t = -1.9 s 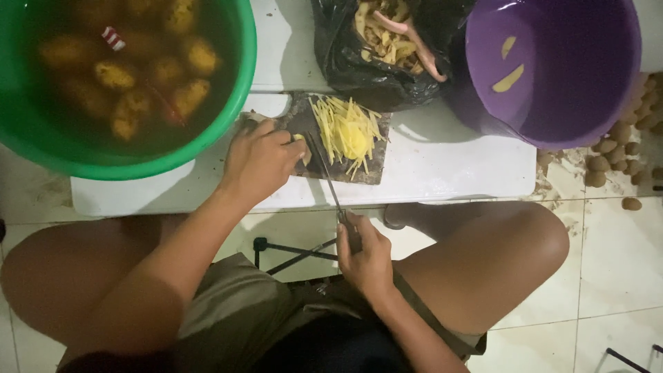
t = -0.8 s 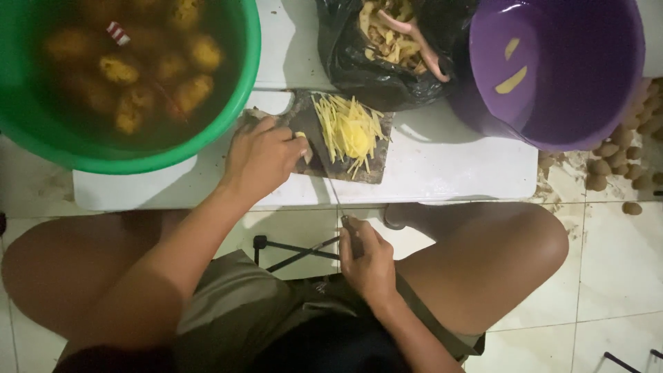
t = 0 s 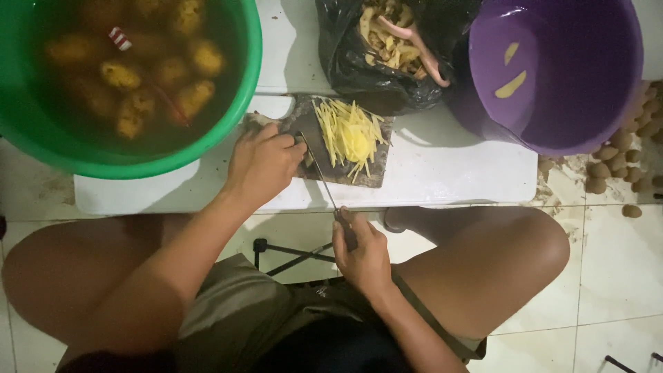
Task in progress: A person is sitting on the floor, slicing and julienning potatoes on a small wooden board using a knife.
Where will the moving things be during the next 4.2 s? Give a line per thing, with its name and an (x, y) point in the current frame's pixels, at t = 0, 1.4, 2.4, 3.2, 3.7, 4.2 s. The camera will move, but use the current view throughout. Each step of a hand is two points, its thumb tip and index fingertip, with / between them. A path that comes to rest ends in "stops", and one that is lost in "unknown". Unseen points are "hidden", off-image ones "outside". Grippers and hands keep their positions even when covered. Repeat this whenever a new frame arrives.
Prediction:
left hand: (302, 146)/(292, 160) (306, 146)/(301, 153) (307, 147)/(305, 147) (306, 145)/(300, 154) (301, 147)/(303, 143) (301, 149)/(303, 147)

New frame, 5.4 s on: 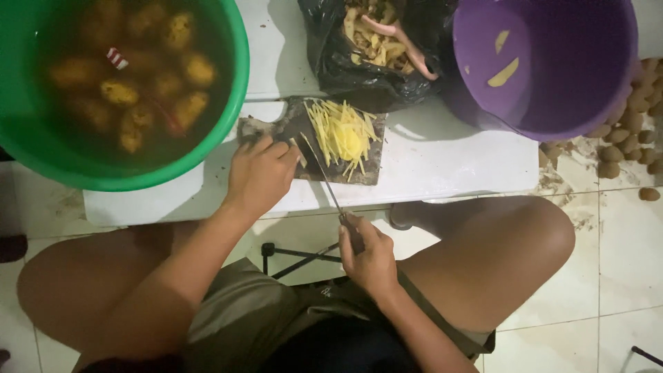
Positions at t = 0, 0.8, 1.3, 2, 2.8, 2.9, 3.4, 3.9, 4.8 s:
kitchen knife with dark handle: (333, 194) (319, 188) (336, 193) (321, 192) (331, 195) (325, 192) (318, 190) (317, 188) (330, 191)
right hand: (343, 227)/(344, 218) (332, 223)/(332, 211) (348, 231)/(349, 222) (332, 226)/(334, 217) (344, 232)/(344, 225) (338, 227)/(339, 222) (332, 224)/(334, 215) (329, 225)/(331, 216) (345, 233)/(347, 225)

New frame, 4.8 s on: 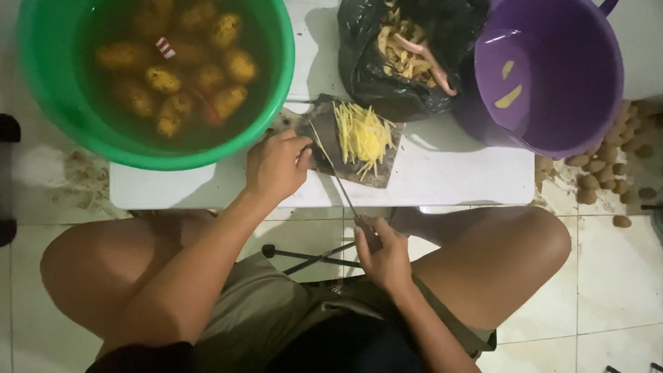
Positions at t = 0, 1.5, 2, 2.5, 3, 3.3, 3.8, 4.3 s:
kitchen knife with dark handle: (344, 190) (354, 186) (357, 185) (358, 190) (425, 181) (435, 165) (438, 170) (439, 173)
small peeled potato piece: (315, 144) (318, 125) (322, 119) (321, 126) hidden hidden hidden hidden
pile of julienned potato strips: (363, 135) (363, 135) (363, 135) (363, 135) (367, 135) (369, 129) (369, 129) (379, 134)
left hand: (306, 151)/(308, 143) (310, 168)/(315, 129) (325, 169)/(337, 146) (317, 169)/(327, 132) (357, 167)/(349, 153) (367, 156)/(355, 150) (358, 147)/(350, 144) (362, 141)/(357, 137)
right hand: (356, 230)/(357, 223) (361, 221)/(365, 212) (363, 217)/(369, 205) (363, 218)/(365, 213) (425, 208)/(432, 194) (433, 186)/(441, 170) (441, 194)/(445, 180) (442, 195)/(445, 180)

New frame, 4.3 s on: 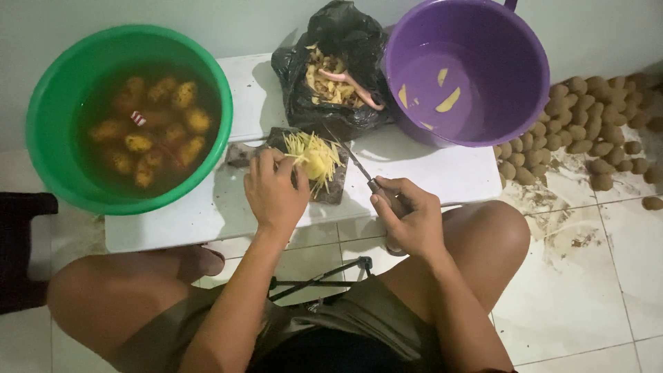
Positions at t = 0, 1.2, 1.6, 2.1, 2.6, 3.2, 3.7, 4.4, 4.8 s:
kitchen knife with dark handle: (369, 179) (341, 186) (347, 188) (348, 187) (349, 190) (349, 191) (343, 190) (329, 197) (307, 219)
oval peeled potato slice: (314, 164) (301, 160) (291, 155) (291, 149) (293, 147) (293, 143) (259, 191) (268, 195) (265, 216)
left hand: (298, 165)/(294, 163) (287, 155)/(287, 153) (276, 152)/(278, 150) (277, 145)/(280, 143) (278, 147)/(281, 145) (277, 145)/(278, 142) (250, 187)/(254, 183) (260, 177)/(266, 180) (260, 203)/(264, 207)
right hand: (376, 199)/(377, 184) (360, 204)/(353, 194) (368, 207)/(362, 196) (370, 209)/(365, 196) (372, 212)/(367, 196) (371, 217)/(367, 200) (362, 212)/(355, 202) (348, 221)/(346, 210) (323, 243)/(322, 229)

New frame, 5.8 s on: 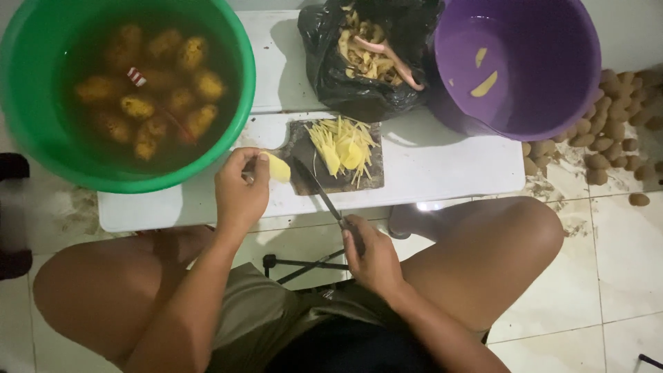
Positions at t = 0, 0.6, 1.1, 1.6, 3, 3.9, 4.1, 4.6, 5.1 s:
kitchen knife with dark handle: (329, 205) (347, 194) (344, 195) (342, 194) (324, 197) (314, 198) (313, 195) (312, 196) (324, 205)
oval peeled potato slice: (276, 167) (293, 162) (300, 161) (303, 160) (299, 171) stops
left hand: (263, 159)/(265, 159) (277, 161)/(279, 158) (294, 172)/(295, 167) (306, 173)/(305, 152) (293, 173)/(294, 162) stops
right hand: (346, 235)/(345, 221) (361, 223)/(359, 208) (356, 221)/(356, 206) (355, 223)/(353, 208) (336, 227)/(332, 202) (320, 230)/(316, 208) (321, 228)/(317, 208) (319, 226)/(316, 208) (334, 237)/(331, 225)

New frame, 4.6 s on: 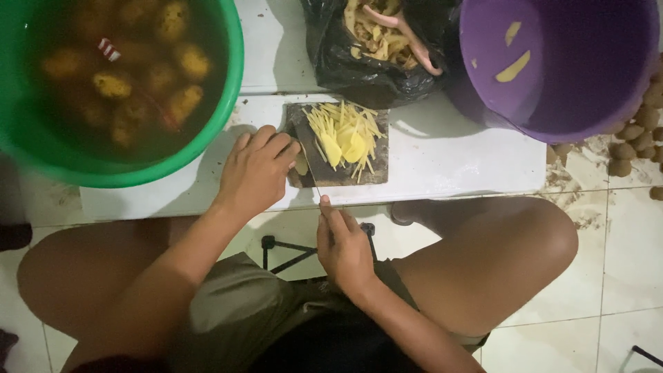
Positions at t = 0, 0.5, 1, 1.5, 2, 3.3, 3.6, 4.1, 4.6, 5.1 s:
kitchen knife with dark handle: (316, 185) (329, 196) (320, 194) (319, 192) (326, 195) (319, 193) (328, 195) (321, 196) (320, 195) (316, 191)
right hand: (323, 219)/(320, 200) (338, 232)/(336, 219) (328, 228)/(327, 215) (328, 229)/(324, 212) (339, 235)/(334, 220) (328, 226)/(325, 212) (338, 233)/(335, 218) (331, 232)/(328, 218) (330, 232)/(327, 216) (326, 224)/(321, 212)

